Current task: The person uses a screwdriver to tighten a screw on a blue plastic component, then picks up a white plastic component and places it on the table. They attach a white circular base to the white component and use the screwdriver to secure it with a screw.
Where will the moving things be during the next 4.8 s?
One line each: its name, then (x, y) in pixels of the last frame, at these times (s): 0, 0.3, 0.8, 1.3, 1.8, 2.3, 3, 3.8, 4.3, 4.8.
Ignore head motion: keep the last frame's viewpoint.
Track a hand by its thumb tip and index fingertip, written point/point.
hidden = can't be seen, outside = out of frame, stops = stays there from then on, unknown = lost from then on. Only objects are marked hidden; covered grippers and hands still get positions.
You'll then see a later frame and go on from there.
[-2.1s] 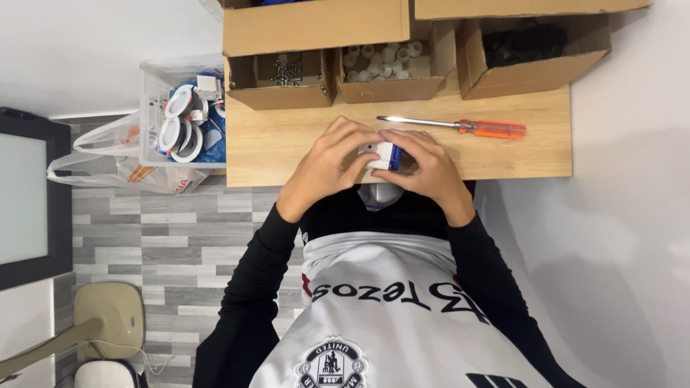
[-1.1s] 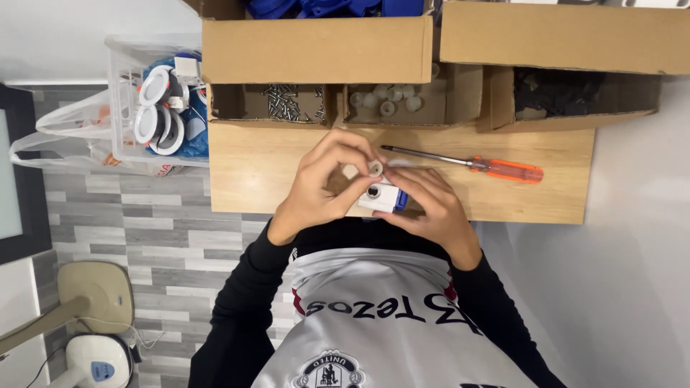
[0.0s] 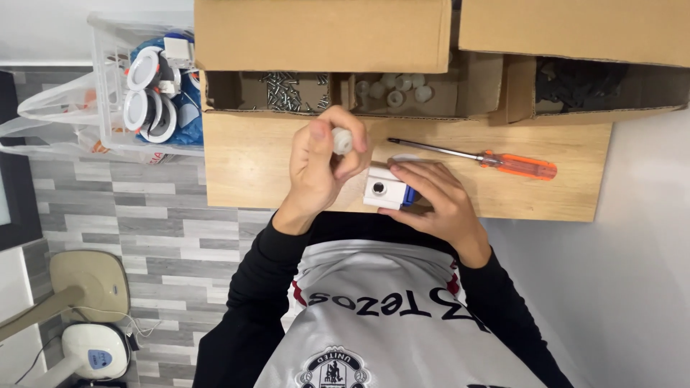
white and blue plastic housing: (388, 190) (388, 189) (391, 191) (397, 195) (394, 191) (377, 164) stops
orange-handled screwdriver: (478, 158) (478, 158) (478, 158) (478, 158) (478, 158) (498, 179) (489, 203) (487, 203) stops
small white round plastic cap: (341, 141) (365, 125) (407, 107) hidden hidden hidden hidden hidden hidden hidden
left hand: (315, 121)/(366, 146) (370, 136)/(364, 124) (413, 119)/(415, 121) (431, 142)/(434, 138) (413, 224)/(406, 178) (391, 180)/(389, 150) stops
right hand: (380, 204)/(391, 166) (381, 204)/(392, 166) (384, 203)/(394, 166) (385, 203)/(394, 167) (493, 173)/(517, 151) (536, 194)/(553, 191) (543, 219)/(548, 207) (524, 221)/(537, 210) (527, 206)/(527, 201) (532, 202)/(524, 196)

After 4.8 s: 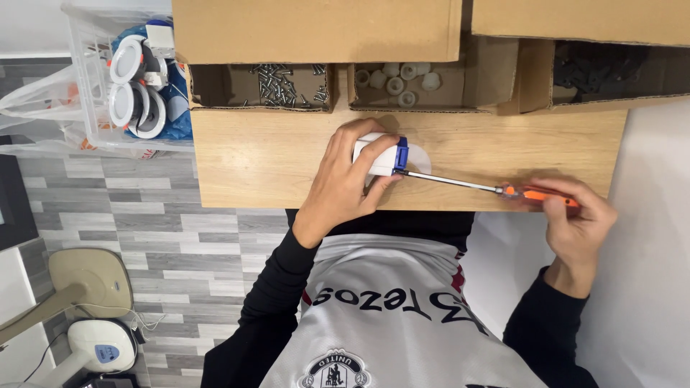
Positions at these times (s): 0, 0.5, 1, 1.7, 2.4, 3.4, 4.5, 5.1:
orange-handled screwdriver: (494, 190) (498, 188) (497, 187) (497, 190) (497, 192) (500, 190) (505, 194) (517, 193)
left hand: (400, 173)/(394, 137) (402, 172)/(394, 137) (402, 172)/(394, 137) (401, 172)/(394, 138) (401, 171)/(393, 136) (395, 172)/(388, 132) (399, 169)/(388, 133) (372, 163)/(373, 153)
right hand: (548, 189)/(538, 182) (539, 210)/(544, 183) (529, 204)/(545, 191) (541, 196)/(542, 186) (549, 190)/(538, 189) (530, 209)/(543, 192) (550, 212)/(558, 200) (566, 221)/(571, 200)

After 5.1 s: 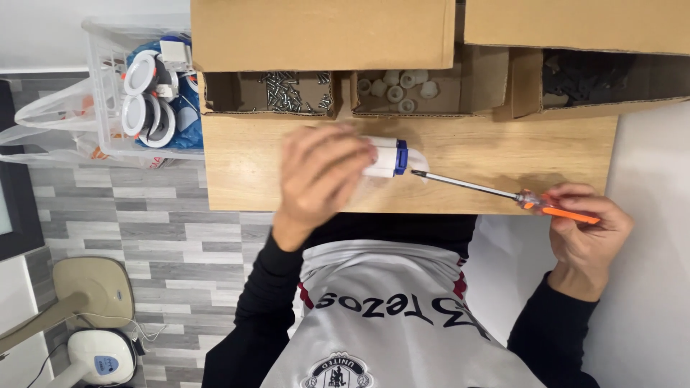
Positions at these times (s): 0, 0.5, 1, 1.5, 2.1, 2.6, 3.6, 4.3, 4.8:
orange-handled screwdriver: (509, 195) (520, 182) (517, 190) (500, 197) (497, 196) (494, 196) stops
left hand: (371, 165)/(371, 156) (358, 160)/(348, 158) (402, 193)/(392, 150) (397, 182)/(396, 160) stops
right hand: (559, 224)/(563, 203) (584, 200)/(591, 191) (584, 204)/(591, 196) (565, 209)/(572, 200) (560, 203)/(558, 195) (529, 214)/(547, 200) (534, 197)/(527, 191) (541, 193)/(528, 195) (525, 215)/(537, 194)

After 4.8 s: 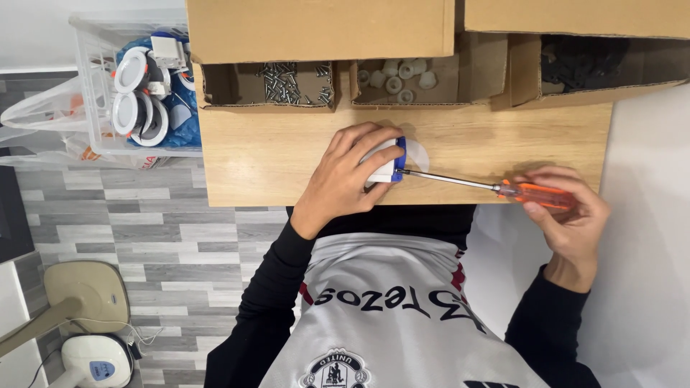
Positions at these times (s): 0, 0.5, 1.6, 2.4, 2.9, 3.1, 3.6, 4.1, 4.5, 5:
orange-handled screwdriver: (492, 188) (493, 188) (494, 189) (493, 188) (497, 191) (501, 189) (513, 181) (515, 167) (514, 172) (507, 179)
left hand: (396, 175)/(401, 152) (393, 175)/(408, 149) (395, 171)/(406, 149) (391, 168)/(406, 146) (394, 168)/(408, 148) (398, 165)/(407, 148) (364, 144)/(359, 138) (331, 122)/(314, 119) (409, 184)/(397, 133) (409, 175)/(397, 142)
right hand: (526, 202)/(538, 181) (530, 202)/(542, 191) (532, 201)/(542, 190) (541, 184)/(534, 180) (535, 204)/(546, 200) (540, 208)/(551, 204) (561, 203)/(570, 199) (560, 197)/(577, 184) (571, 186)/(583, 180) (567, 190)/(573, 182)

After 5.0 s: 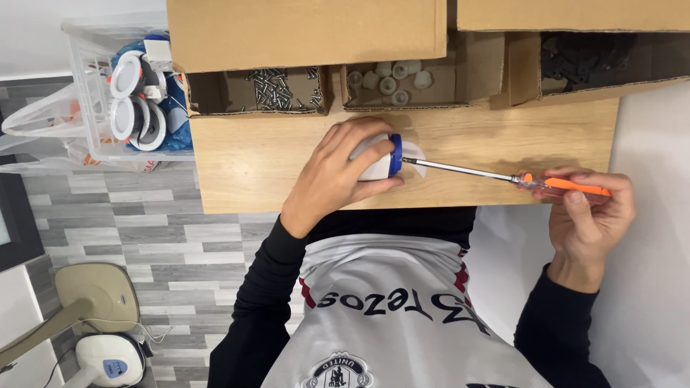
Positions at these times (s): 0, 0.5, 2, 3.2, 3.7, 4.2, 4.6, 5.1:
orange-handled screwdriver: (509, 178) (502, 184) (489, 189) (492, 188) (496, 188) (495, 189) (492, 187) (498, 186)
left hand: (405, 179)/(391, 145) (400, 169)/(390, 158) (390, 172)/(395, 164) (390, 172)/(399, 162) stops
right hand: (571, 189)/(578, 181) (564, 195)/(572, 188) (537, 183)/(531, 178) (538, 179)/(528, 172) (531, 205)/(549, 186) (540, 195)/(543, 179) (550, 188)/(531, 175) (530, 201)/(547, 180)

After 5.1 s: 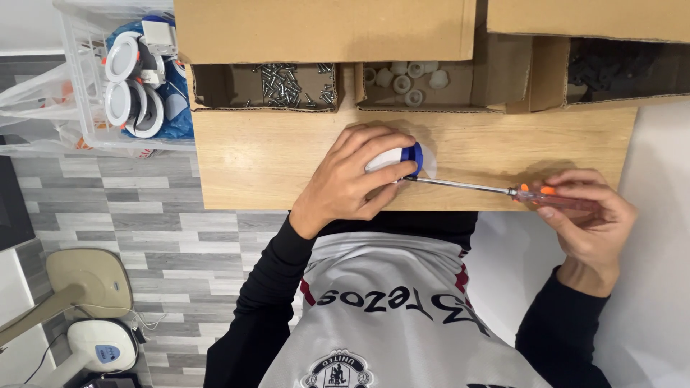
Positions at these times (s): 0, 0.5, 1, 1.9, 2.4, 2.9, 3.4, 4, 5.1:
orange-handled screwdriver: (507, 192) (506, 194) (505, 193) (507, 192) (505, 193) (517, 197) (535, 197) (543, 179) (523, 186)
left hand: (403, 178)/(413, 166) (402, 179)/(412, 166) (403, 180)/(412, 168) (399, 174)/(408, 168) (396, 172)/(407, 168) (410, 172)/(410, 170) (378, 152)/(372, 142) (386, 176)/(368, 155) (409, 177)/(405, 161)
right hand: (539, 208)/(559, 188) (536, 211)/(560, 193) (545, 205)/(559, 189) (547, 207)/(564, 201) (554, 194)/(551, 189) (563, 215)/(574, 208) (584, 218)/(594, 211) (605, 206)/(615, 191) (591, 196)/(601, 188)

